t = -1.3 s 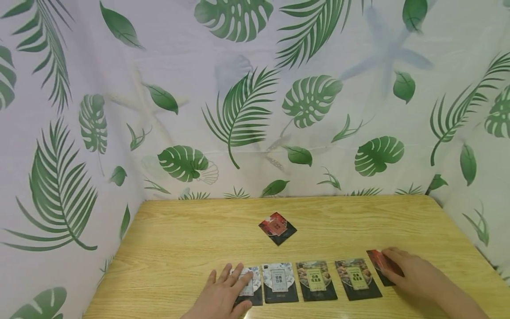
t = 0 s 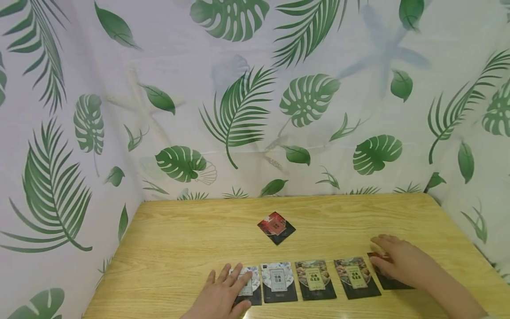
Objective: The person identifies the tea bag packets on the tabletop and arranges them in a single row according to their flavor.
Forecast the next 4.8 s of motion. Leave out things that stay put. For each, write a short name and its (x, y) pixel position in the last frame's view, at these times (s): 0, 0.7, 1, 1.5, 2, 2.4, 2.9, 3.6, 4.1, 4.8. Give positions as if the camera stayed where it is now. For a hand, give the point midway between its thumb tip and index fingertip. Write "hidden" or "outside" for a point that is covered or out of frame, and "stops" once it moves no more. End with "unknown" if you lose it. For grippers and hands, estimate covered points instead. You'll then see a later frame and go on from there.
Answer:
red and black tea packet: (277, 228) (277, 228) (277, 228) (276, 227) (280, 228) (294, 226) (313, 226) (343, 226) (364, 227) (397, 233)
right hand: (367, 242) (304, 221) (290, 218) (277, 221) (279, 223) (292, 221) (308, 221) (334, 220) (354, 220) (385, 225)

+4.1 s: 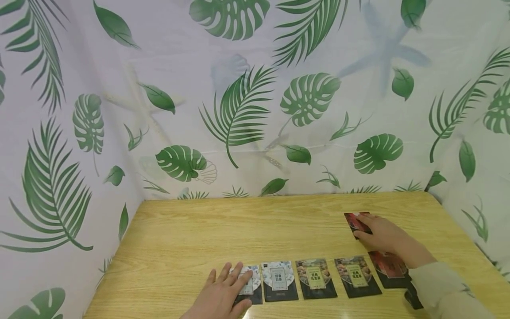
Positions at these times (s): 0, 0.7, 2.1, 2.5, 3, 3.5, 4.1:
red and black tea packet: (364, 226) (397, 232) (421, 251) (426, 259) stops
right hand: (354, 219) (386, 224) (407, 241) (411, 249) (413, 253) (413, 253) (411, 249)

